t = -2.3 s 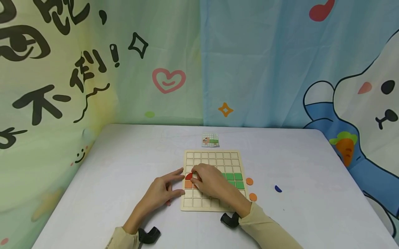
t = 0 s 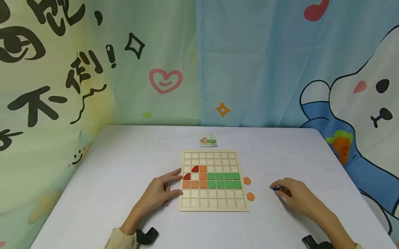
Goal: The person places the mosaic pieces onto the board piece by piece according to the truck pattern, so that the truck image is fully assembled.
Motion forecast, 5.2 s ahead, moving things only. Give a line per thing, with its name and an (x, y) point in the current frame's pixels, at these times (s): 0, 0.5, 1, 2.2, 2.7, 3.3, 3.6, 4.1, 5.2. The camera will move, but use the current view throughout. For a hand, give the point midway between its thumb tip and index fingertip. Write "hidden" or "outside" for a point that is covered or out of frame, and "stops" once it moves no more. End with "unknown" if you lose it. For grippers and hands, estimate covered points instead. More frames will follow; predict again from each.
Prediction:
blue semicircle mosaic piece: (276, 189) (280, 190) (285, 191) (281, 191) (272, 188) (258, 187) (252, 185) (238, 184) (213, 179)
right hand: (275, 190) (279, 194) (286, 193) (284, 192) (274, 189) (260, 187) (255, 185) (242, 184) (218, 180)

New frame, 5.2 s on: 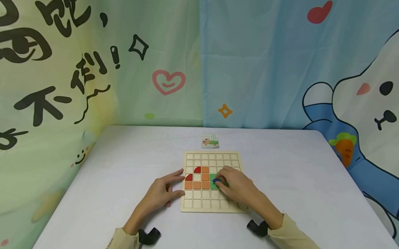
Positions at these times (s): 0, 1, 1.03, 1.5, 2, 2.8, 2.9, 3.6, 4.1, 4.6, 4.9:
blue semicircle mosaic piece: (216, 180) (198, 178) stops
right hand: (220, 181) (203, 177) (203, 177) (202, 177) (203, 177) (213, 177) (217, 176) (247, 180) (252, 183) stops

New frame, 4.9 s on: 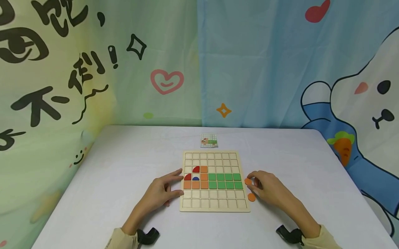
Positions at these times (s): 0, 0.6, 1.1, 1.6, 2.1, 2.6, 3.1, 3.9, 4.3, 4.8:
orange round mosaic piece: (248, 182) (248, 182) (248, 182) (244, 183) (235, 190) (232, 193) stops
right hand: (250, 182) (251, 182) (251, 181) (247, 183) (238, 190) (235, 193) (234, 192) (235, 194) (242, 193) (252, 196)

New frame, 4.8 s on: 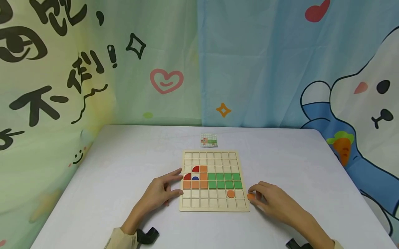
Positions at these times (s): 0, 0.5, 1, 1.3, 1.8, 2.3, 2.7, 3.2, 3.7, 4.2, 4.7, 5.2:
orange round mosaic piece: (251, 196) (251, 197) (251, 197) (251, 197) (249, 194) (242, 193) (236, 192) (227, 193) (218, 193) (207, 194) (199, 192) (196, 192)
right hand: (252, 196) (254, 196) (254, 196) (254, 196) (252, 194) (246, 193) (240, 193) (231, 193) (221, 192) (211, 192) (204, 190) (200, 191)

